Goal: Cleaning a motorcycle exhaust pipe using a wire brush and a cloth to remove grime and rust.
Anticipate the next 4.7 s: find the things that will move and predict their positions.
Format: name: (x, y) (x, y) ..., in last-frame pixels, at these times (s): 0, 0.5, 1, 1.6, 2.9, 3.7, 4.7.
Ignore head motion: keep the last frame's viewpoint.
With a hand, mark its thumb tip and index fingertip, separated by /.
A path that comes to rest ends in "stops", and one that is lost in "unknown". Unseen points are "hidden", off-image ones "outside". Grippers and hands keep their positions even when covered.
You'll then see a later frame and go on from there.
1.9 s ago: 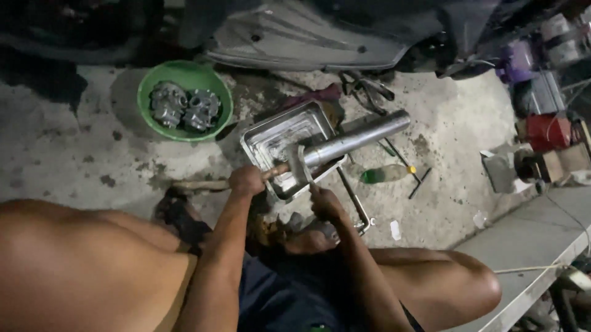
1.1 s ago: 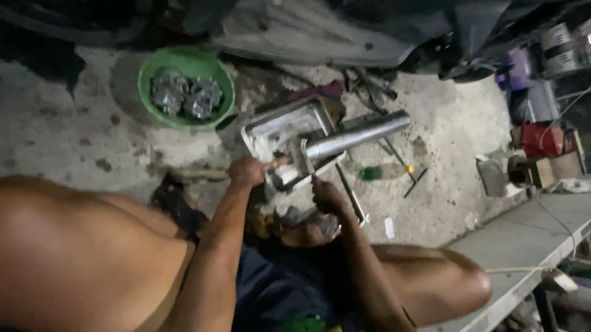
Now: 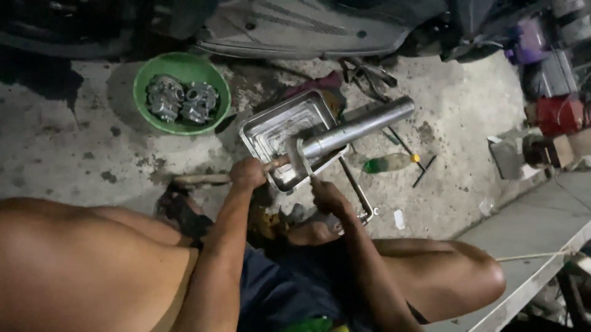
chrome exhaust pipe with rusty header: (321, 145) (321, 142) (324, 147) (326, 139) (323, 146) (320, 146) (336, 148)
wire brush: (301, 160) (304, 161) (304, 160) (299, 158) (284, 159) (297, 160) (340, 136)
left hand: (264, 168)/(257, 170) (261, 169)/(256, 168) (265, 173)/(256, 174) (264, 171)/(257, 169) (264, 175)/(259, 176) (260, 177)/(256, 176) (289, 160)/(275, 147)
right hand: (315, 172)/(315, 190) (320, 172)/(322, 193) (317, 175)/(320, 193) (315, 173)/(314, 192) (297, 173)/(297, 191) (309, 179)/(309, 192) (348, 157)/(331, 175)

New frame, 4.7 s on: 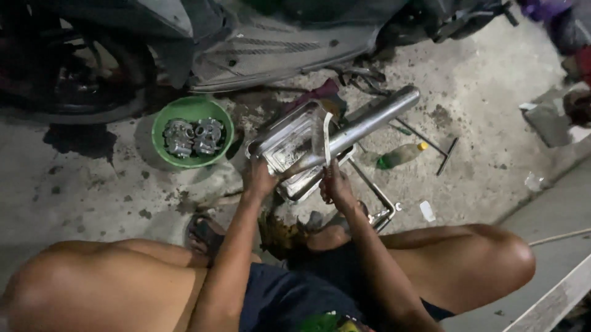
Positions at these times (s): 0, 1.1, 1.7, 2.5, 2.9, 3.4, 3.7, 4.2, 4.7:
chrome exhaust pipe with rusty header: (323, 152) (346, 151) (312, 159) (311, 151) (309, 151) (311, 153) (312, 152) (312, 154) (307, 155)
wire brush: (324, 140) (286, 143) (260, 149) hidden hidden hidden hidden hidden hidden
green plastic bottle with yellow cap: (400, 156) (400, 156) (374, 140) (318, 169) (319, 171) (319, 173) (317, 173) (322, 171) (313, 175)
left hand: (279, 173)/(266, 163) (287, 162)/(284, 173) (259, 171)/(254, 174) (245, 172)/(243, 176) (252, 174)/(248, 178) (254, 180)/(246, 183) (258, 181)/(253, 185) (260, 183)/(254, 184) (256, 179)/(248, 185)
right hand: (336, 159)/(324, 179) (429, 166)/(448, 164) (365, 151)/(375, 131) (316, 193)/(321, 169) (319, 194)/(320, 169) (319, 194)/(321, 171) (319, 195)/(323, 173) (321, 192)/(324, 171) (310, 195)/(319, 174)

